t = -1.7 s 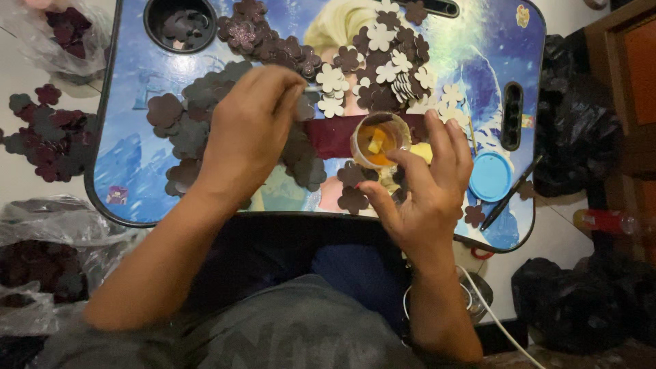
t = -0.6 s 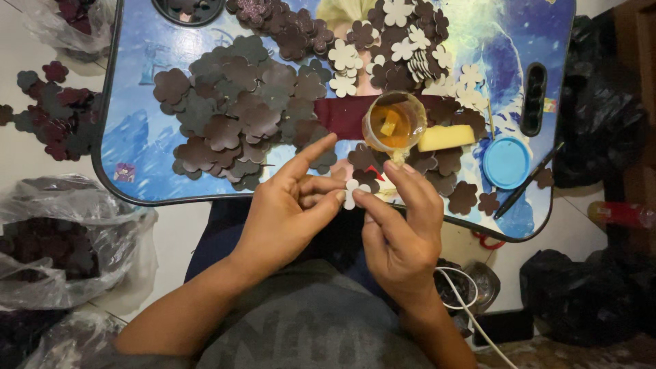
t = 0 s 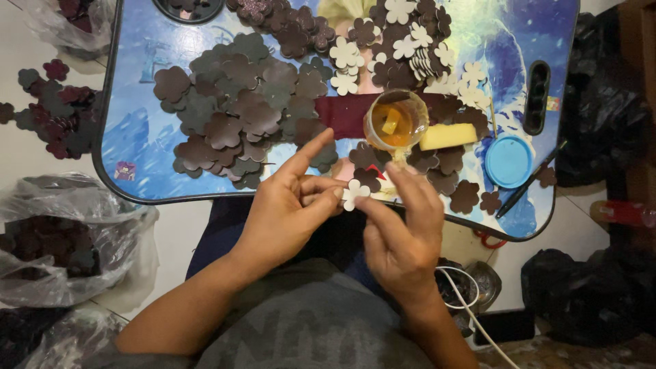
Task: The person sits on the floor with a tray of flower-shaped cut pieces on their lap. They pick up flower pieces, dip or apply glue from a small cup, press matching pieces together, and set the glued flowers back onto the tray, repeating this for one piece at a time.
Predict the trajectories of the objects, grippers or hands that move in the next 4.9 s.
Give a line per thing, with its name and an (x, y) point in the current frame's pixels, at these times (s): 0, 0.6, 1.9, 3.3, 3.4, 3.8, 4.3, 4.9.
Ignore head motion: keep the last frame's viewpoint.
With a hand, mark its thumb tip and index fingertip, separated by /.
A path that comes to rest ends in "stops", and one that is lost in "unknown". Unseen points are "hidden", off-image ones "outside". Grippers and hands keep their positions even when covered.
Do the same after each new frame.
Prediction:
small brown flower piece with white back: (356, 194) (350, 225) (381, 224) (368, 210) stops
large dark flower piece: hidden hidden (359, 189) (366, 212) stops
left hand: (337, 195)/(327, 135) (338, 217)/(347, 170) (345, 201)/(344, 164) (350, 202)/(347, 163) (361, 212)/(348, 159) (357, 214)/(342, 157) (358, 219)/(341, 157) (357, 218)/(336, 154)
right hand: (376, 214)/(364, 197) (365, 227)/(385, 199) (397, 234)/(426, 182) (386, 212)/(412, 168) (385, 213)/(411, 169) (403, 212)/(431, 170) (381, 221)/(411, 170) (372, 228)/(407, 170)

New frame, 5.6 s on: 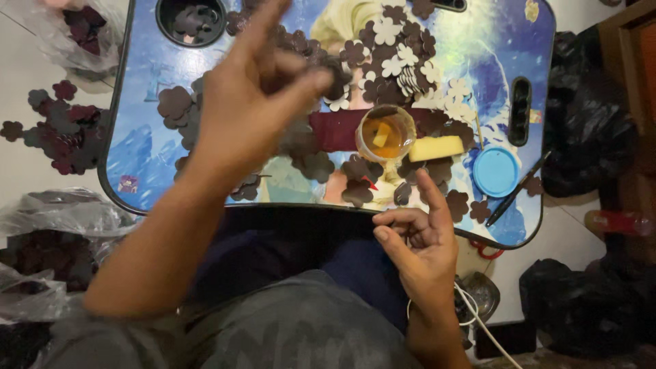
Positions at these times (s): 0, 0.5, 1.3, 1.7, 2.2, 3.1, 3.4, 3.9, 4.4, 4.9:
small brown flower piece with white back: (332, 78) (298, 26) stops
large dark flower piece: (332, 81) (298, 28) stops
small brown flower piece with white back: hidden hidden hidden (342, 75) (360, 211) (360, 220) (359, 219) (353, 238) (359, 220) (368, 215)
left hand: (316, 92)/(286, 20) (336, 85)/(339, 64) (336, 86)/(338, 50) (336, 61)/(335, 49) (347, 210)/(358, 181) (345, 214)/(353, 175) (346, 212)/(351, 175) (347, 224)/(363, 193) (317, 175)/(314, 159) (322, 186)/(319, 176)
right hand: (381, 230)/(423, 174) (368, 170)/(394, 139) (357, 177)/(392, 152) (358, 210)/(385, 199) (389, 242)/(382, 227) (371, 238)/(364, 221) (400, 226)/(398, 207) (366, 239)/(393, 194) (371, 231)/(398, 191) (383, 223)/(416, 184)

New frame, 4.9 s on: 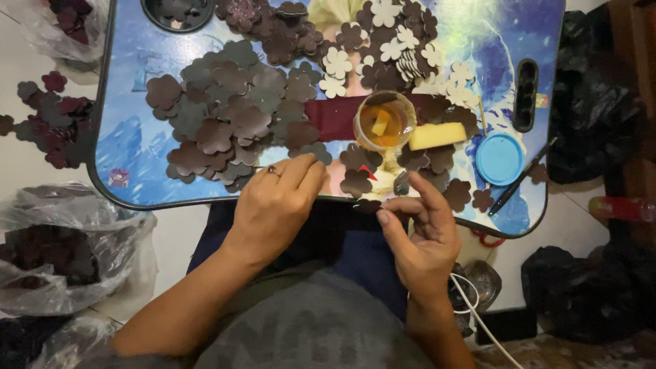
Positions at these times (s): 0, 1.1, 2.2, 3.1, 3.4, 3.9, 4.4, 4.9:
small brown flower piece with white back: (367, 206) (406, 206) (368, 231) (364, 223) (359, 220) stops
large dark flower piece: (316, 155) (323, 181) (360, 226) stops
left hand: (319, 178)/(316, 167) (323, 181)/(322, 176) (348, 217)/(358, 197) (349, 216)/(355, 181) (350, 226)/(347, 172) (349, 219)/(345, 168) (347, 217)/(340, 164) (346, 218)/(334, 161)
right hand: (382, 214)/(416, 174) (422, 209)/(471, 162) (386, 232)/(413, 175) (376, 225)/(411, 172) (374, 225)/(409, 173) (375, 223)/(397, 174) (371, 226)/(409, 177) (375, 226)/(409, 175)

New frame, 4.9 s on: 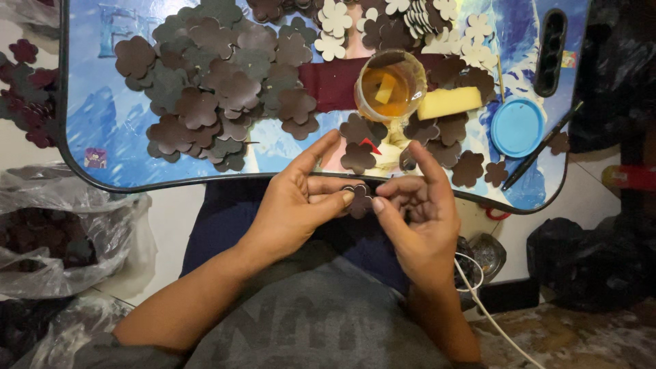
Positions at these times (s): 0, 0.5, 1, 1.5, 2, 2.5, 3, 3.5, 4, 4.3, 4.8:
small brown flower piece with white back: (358, 199) (358, 200) (358, 201) (358, 202) (361, 203) (358, 201) (357, 195) (351, 204) (310, 22) hidden hidden
large dark flower piece: (358, 202) (358, 203) (358, 204) (358, 205) (361, 205) (358, 204) (357, 198) (352, 206) (310, 26) hidden hidden
left hand: (345, 196)/(332, 134) (347, 198)/(330, 132) (347, 198)/(331, 131) (345, 198)/(335, 131) (340, 192)/(335, 137) (350, 209)/(345, 148) (350, 206)/(342, 144) (348, 218)/(347, 153) (294, 43)/outside (309, 17)/outside (334, 55)/(322, 51)
right hand: (376, 204)/(414, 148) (369, 208)/(400, 147) (369, 205)/(394, 148) (369, 202)/(391, 149) (374, 206)/(404, 149) (381, 204)/(418, 145) (370, 209)/(418, 143) (363, 203)/(414, 132) (407, 165)/(449, 112) (372, 131)/(403, 93) (359, 114)/(392, 87)

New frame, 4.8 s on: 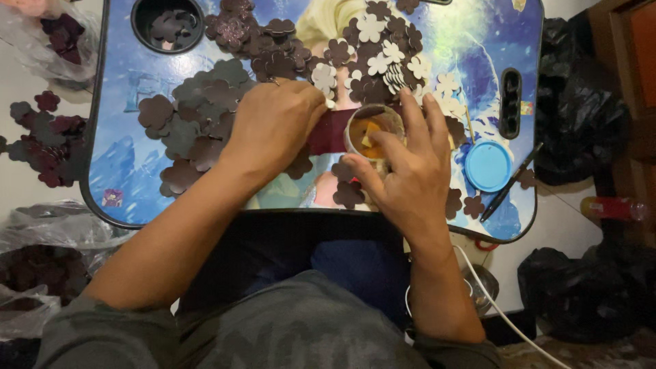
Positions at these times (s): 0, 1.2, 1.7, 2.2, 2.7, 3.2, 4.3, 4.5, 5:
small brown flower piece with white back: (327, 100) (346, 209) (346, 210) (345, 216) (345, 232) (342, 215) (348, 217) stops
large dark flower piece: hidden hidden hidden hidden hidden hidden (281, 147) (282, 162) (294, 180)
left hand: (325, 109)/(315, 106) (332, 215)/(318, 152) (328, 217)/(319, 155) (325, 220)/(318, 159) (329, 227)/(336, 203) (249, 146)/(236, 115) (273, 169)/(272, 156) (279, 180)/(281, 166) (300, 179)/(304, 170)
right hand: (347, 158)/(375, 135) (366, 228)/(356, 215) (369, 227)/(355, 209) (385, 219)/(378, 199) (360, 232)/(386, 191) (358, 223)/(382, 188) (364, 224)/(390, 182) stops

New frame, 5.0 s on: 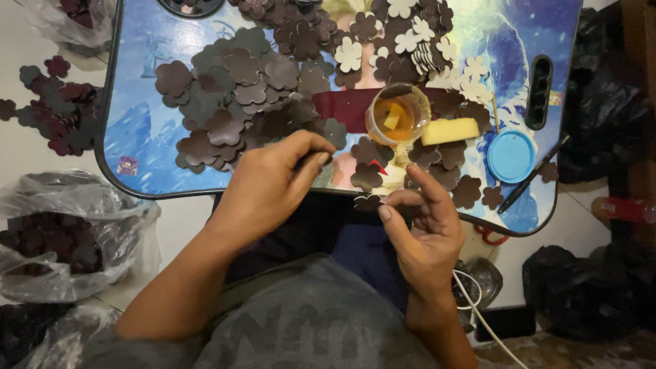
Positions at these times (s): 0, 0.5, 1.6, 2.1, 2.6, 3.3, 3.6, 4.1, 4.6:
large dark flower piece: (313, 159) (352, 197) (360, 206) (358, 201) (361, 203) (363, 204) stops
left hand: (319, 158)/(323, 149) (328, 167)/(353, 153) (338, 178)/(353, 155) (354, 196)/(344, 144) (358, 203)/(345, 143) (359, 203)/(336, 137) (361, 204)/(338, 136) (360, 203)/(336, 138) (346, 191)/(337, 144)
right hand: (384, 210)/(413, 166) (397, 212)/(423, 162) (377, 207)/(411, 161) (392, 202)/(429, 156) (379, 206)/(409, 157) (377, 207)/(410, 156) (379, 206)/(410, 156) (378, 203)/(409, 155) (386, 205)/(418, 155)

